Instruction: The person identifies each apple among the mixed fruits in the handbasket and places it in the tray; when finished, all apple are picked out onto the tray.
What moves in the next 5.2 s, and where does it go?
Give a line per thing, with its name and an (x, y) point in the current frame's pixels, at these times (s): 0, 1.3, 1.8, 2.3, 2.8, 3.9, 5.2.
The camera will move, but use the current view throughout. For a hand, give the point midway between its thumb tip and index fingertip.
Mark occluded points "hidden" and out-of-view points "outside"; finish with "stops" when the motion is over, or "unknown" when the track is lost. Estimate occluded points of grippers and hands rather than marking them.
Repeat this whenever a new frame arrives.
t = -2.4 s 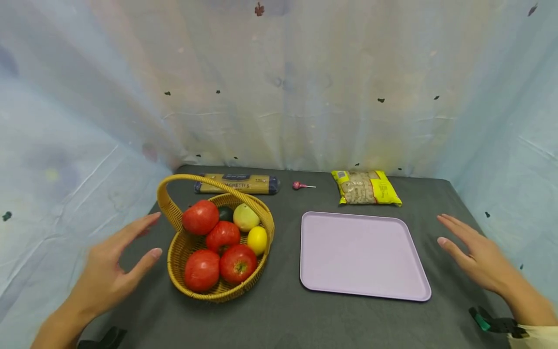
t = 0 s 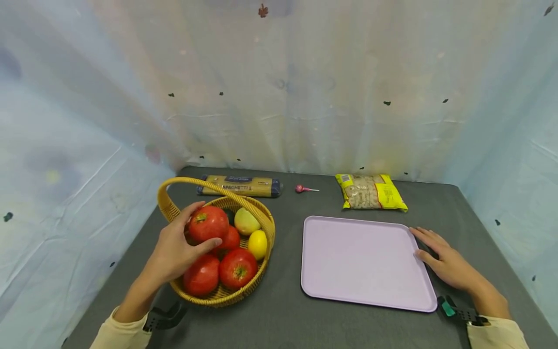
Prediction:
red apple: (208, 225) (375, 248) (423, 227) (418, 227) (403, 232) (395, 242) (392, 243)
left hand: (208, 221) (379, 252) (429, 231) (424, 227) (406, 229) (394, 241) (392, 260)

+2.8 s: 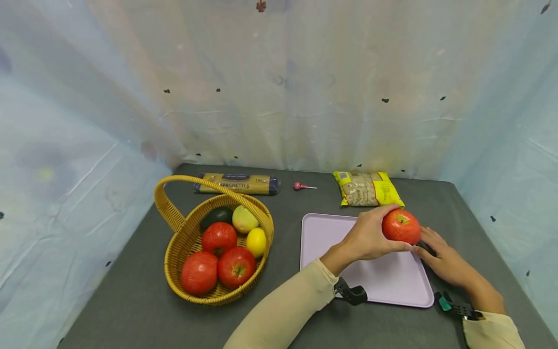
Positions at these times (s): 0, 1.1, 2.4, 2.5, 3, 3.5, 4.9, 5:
red apple: (401, 229) (392, 239) stops
speckled red apple: (200, 273) (200, 273) (200, 273) (200, 273) (200, 273) (200, 273) (198, 263) (195, 258)
left hand: (404, 226) (392, 238) (391, 257) (381, 267) (284, 291) (209, 273) (202, 266) (200, 261)

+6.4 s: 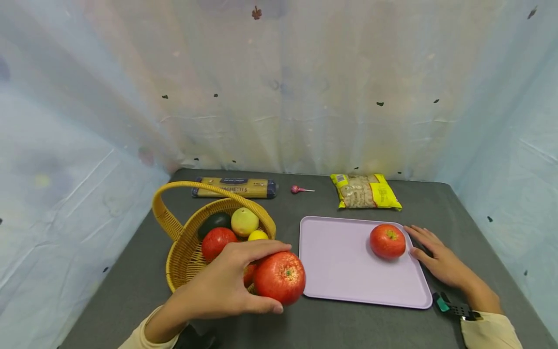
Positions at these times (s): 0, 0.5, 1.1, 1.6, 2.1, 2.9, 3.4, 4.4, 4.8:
speckled red apple: (280, 277) (341, 278) (385, 272) (396, 270) (394, 278) stops
left hand: (286, 278) (345, 279) (390, 270) (402, 267) (400, 276) (396, 280) (384, 283) (251, 285) (214, 256)

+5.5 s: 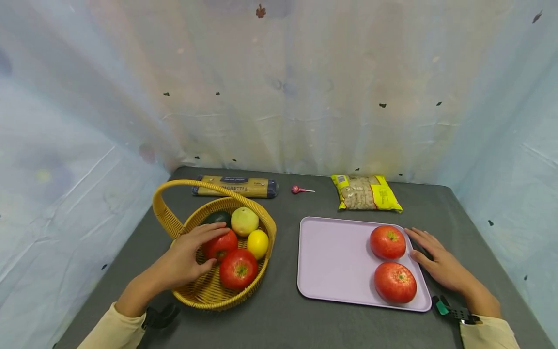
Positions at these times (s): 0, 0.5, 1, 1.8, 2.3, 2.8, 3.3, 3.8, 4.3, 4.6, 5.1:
red apple: (221, 244) (220, 247) (220, 247) (216, 240) (229, 243) (267, 262) (319, 259) (363, 248) (372, 234) (369, 225) (358, 228)
left hand: (218, 247) (220, 248) (221, 248) (217, 239) (229, 244) (267, 263) (321, 259) (366, 248) (375, 234) (374, 223) (361, 223)

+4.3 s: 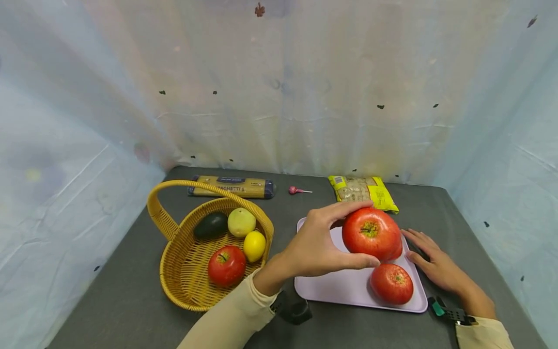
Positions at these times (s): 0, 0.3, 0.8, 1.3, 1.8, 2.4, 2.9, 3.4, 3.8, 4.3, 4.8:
red apple: (371, 235) (368, 226) (356, 229) (347, 235) stops
left hand: (374, 234) (372, 223) (359, 224) (349, 231) (348, 232) (356, 243) (311, 285) (228, 264) (216, 253) (229, 261) (232, 265)

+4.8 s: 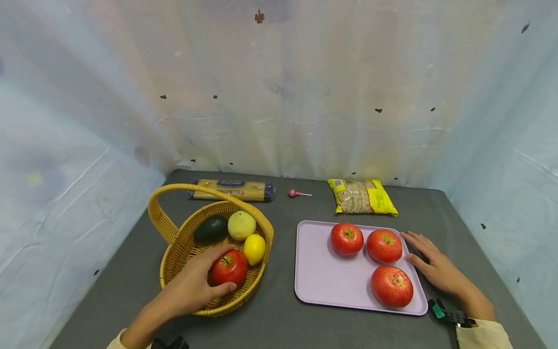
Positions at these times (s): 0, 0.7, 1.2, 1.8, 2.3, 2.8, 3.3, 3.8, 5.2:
red apple with stem: (228, 269) (228, 265) (225, 261) (268, 272) (316, 283) (361, 284) (369, 282) (367, 282) hidden
left hand: (232, 268) (230, 264) (226, 262) (269, 273) (321, 286) (367, 288) (378, 287) (376, 285) unknown

